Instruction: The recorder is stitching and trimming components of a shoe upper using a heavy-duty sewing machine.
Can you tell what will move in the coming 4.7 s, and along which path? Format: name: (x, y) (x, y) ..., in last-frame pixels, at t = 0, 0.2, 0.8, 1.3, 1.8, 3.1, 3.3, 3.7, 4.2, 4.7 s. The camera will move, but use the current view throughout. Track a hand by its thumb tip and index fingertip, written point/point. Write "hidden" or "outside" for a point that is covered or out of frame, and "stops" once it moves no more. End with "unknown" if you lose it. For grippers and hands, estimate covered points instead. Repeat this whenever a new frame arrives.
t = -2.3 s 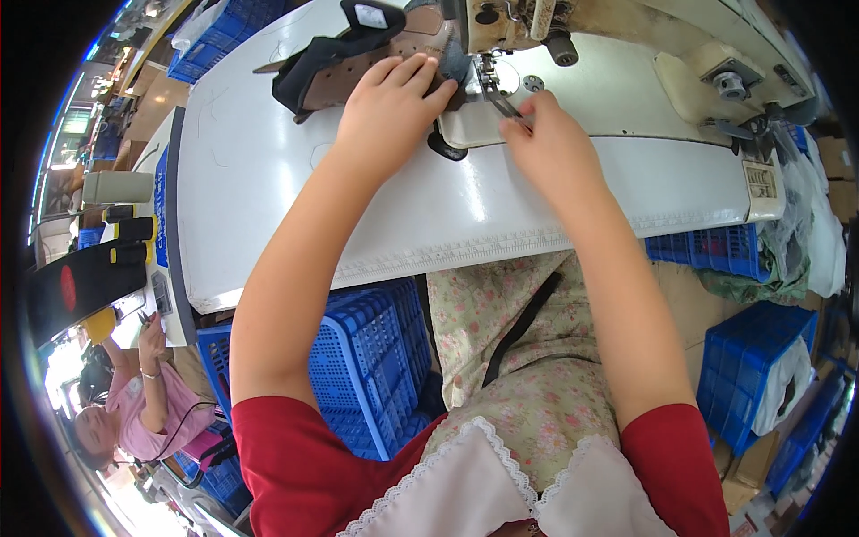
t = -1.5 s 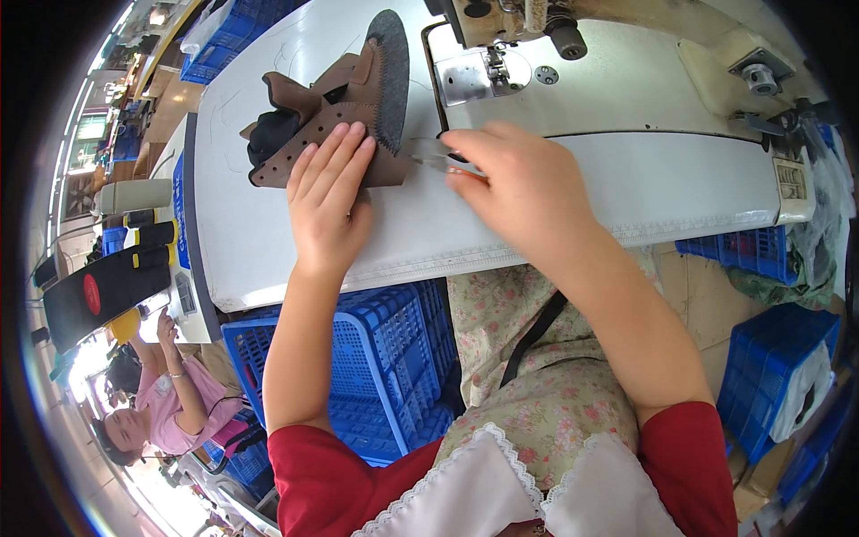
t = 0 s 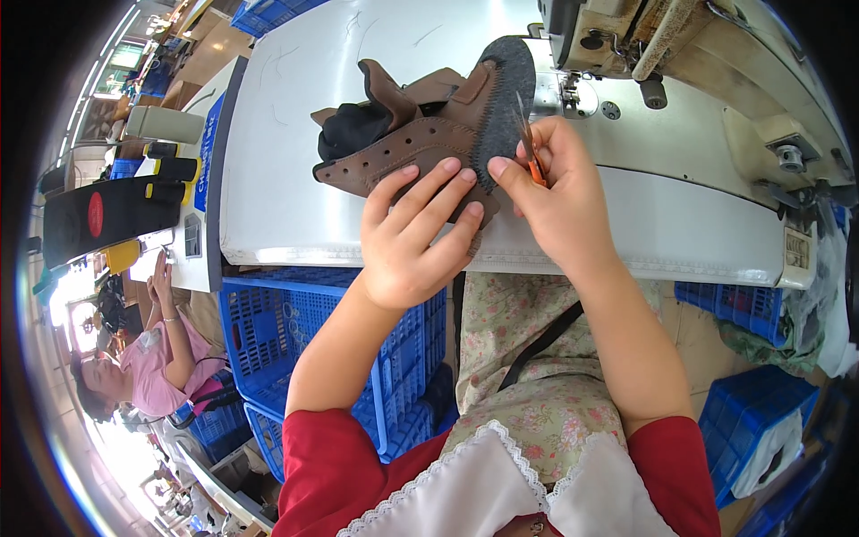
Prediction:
brown shoe upper with eyelets: (423, 132) (423, 132) (422, 138) (438, 182) (439, 182) (377, 156) (383, 155) (369, 146) (334, 136) (312, 140)
orange-handled thread snips: (532, 152) (533, 151) (584, 179) (587, 173) (576, 191) (532, 174) (545, 168) (540, 154) (507, 120) (509, 148)
left hand: (461, 224)/(471, 212) (461, 227)/(471, 213) (449, 234)/(456, 220) (464, 275)/(470, 279) (469, 278)/(474, 279) (349, 268)/(338, 228) (351, 264)/(343, 225) (321, 264)/(308, 226) (271, 264)/(257, 227) (235, 250)/(219, 222)
right hand: (491, 164)/(518, 157) (492, 161)/(519, 154) (570, 197)/(585, 156) (596, 187)/(583, 139) (591, 215)/(575, 175) (548, 197)/(535, 147) (560, 189)/(550, 148) (539, 176)/(542, 140) (477, 130)/(483, 137) (503, 168)/(513, 141)

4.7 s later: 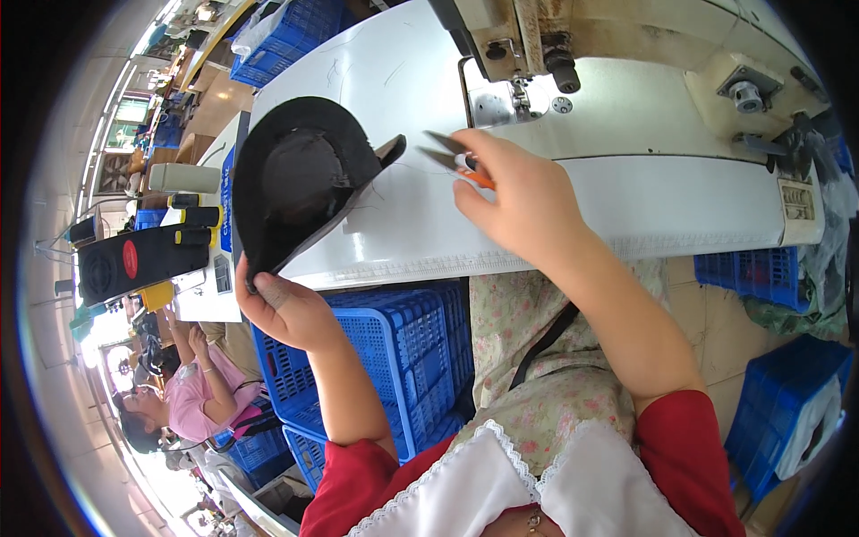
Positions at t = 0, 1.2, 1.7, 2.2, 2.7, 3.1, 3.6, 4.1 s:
brown shoe upper with eyelets: (306, 185) (275, 216) (298, 221) (303, 222) (309, 221) (289, 252) (311, 381) hidden
orange-handled thread snips: (463, 164) (431, 182) (403, 182) (389, 180) (435, 190) (476, 200) (654, 166) (644, 168)
left hand: (255, 279)/(241, 258) (245, 304)/(227, 283) (248, 299)/(233, 285) (250, 299)/(232, 287) (253, 295)/(235, 285) (233, 323)/(216, 316) (285, 404)/(280, 393) (394, 199)/(395, 184)
right hand: (460, 182)/(468, 156) (445, 192)/(450, 182) (447, 192)/(435, 179) (432, 201)/(424, 194) (442, 214)/(434, 209) (504, 214)/(481, 177) (661, 181)/(655, 148) (663, 194)/(658, 161)

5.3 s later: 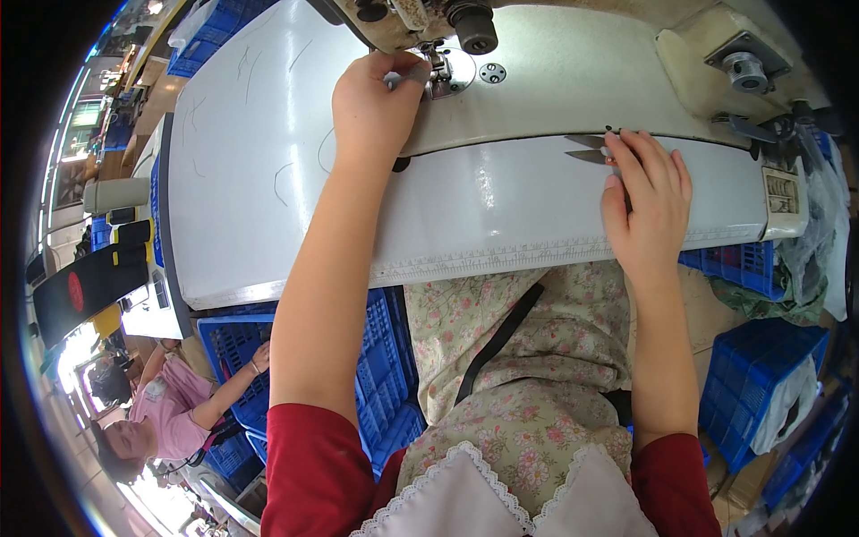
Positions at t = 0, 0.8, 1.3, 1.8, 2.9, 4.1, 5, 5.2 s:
orange-handled thread snips: (601, 149) (601, 149) (601, 149) (601, 149) (601, 149) (658, 163) (480, 410) (490, 403)
brown boot upper with grey lining: hidden hidden hidden hidden (207, 135) (207, 194) (385, 336) (416, 360)
left hand: (423, 70)/(412, 70) (428, 79)/(413, 75) (443, 54)/(430, 54) (476, 116)/(459, 119) (463, 329)/(456, 329) (165, 271)/(148, 261) (380, 430)/(363, 418) (404, 439)/(390, 427)
right hand: (618, 180)/(614, 140) (620, 181)/(616, 142) (622, 180)/(616, 139) (620, 179)/(614, 139) (626, 159)/(618, 127) (636, 162)/(647, 151) (420, 420)/(404, 377) (439, 414)/(458, 396)

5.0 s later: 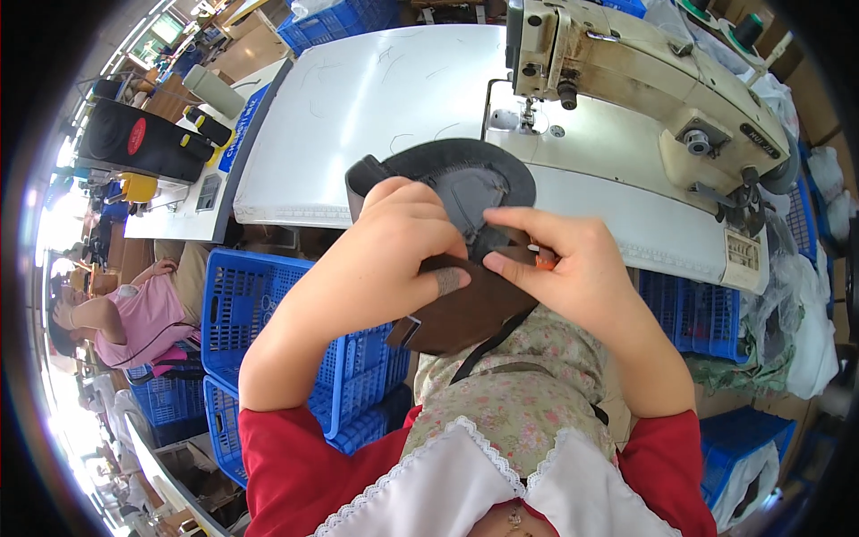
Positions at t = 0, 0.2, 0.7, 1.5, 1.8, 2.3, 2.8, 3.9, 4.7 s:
orange-handled thread snips: (541, 256) (534, 284) (543, 317) (555, 328) (552, 328) (553, 333) (550, 333) (555, 303) (432, 151)
brown boot upper with grey lining: (456, 248) (465, 282) (477, 313) (493, 312) (494, 312) (498, 315) (499, 315) (501, 310) (364, 132)
left hand: (454, 282)/(452, 260) (455, 315)/(453, 294) (479, 350)/(478, 335) (495, 349)/(501, 329) (495, 349)/(501, 329) (497, 353)/(504, 336) (499, 354)/(506, 335) (505, 369)/(507, 354) (356, 119)/(312, 136)
right hand: (498, 263)/(502, 225) (496, 288)/(510, 280) (520, 328)/(526, 308) (579, 352)/(555, 326) (581, 354)/(554, 326) (574, 355)/(554, 335) (573, 356)/(550, 332) (529, 325)/(552, 299) (410, 154)/(422, 144)

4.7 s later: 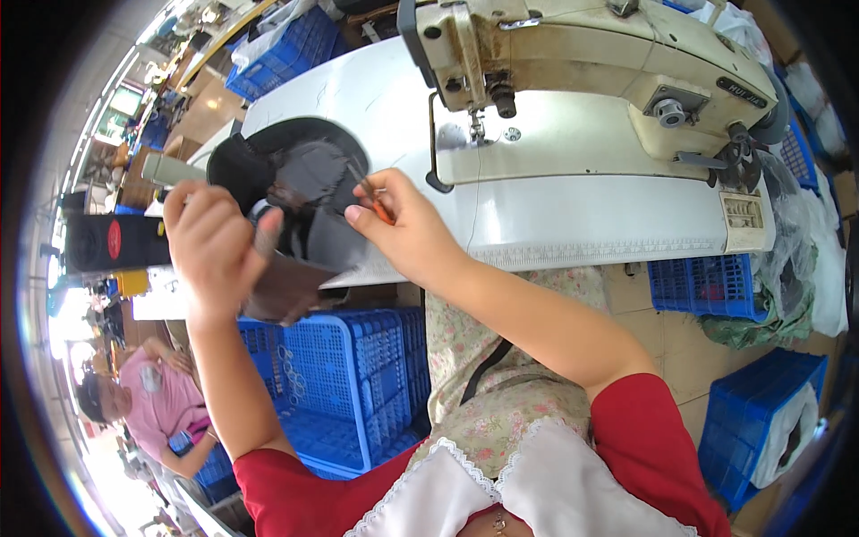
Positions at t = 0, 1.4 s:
orange-handled thread snips: (374, 200) (521, 330)
brown boot upper with grey lining: (293, 215) (259, 220)
left hand: (277, 209)/(241, 245) (415, 290)/(436, 313)
right hand: (348, 216)/(360, 199) (516, 350)/(504, 319)

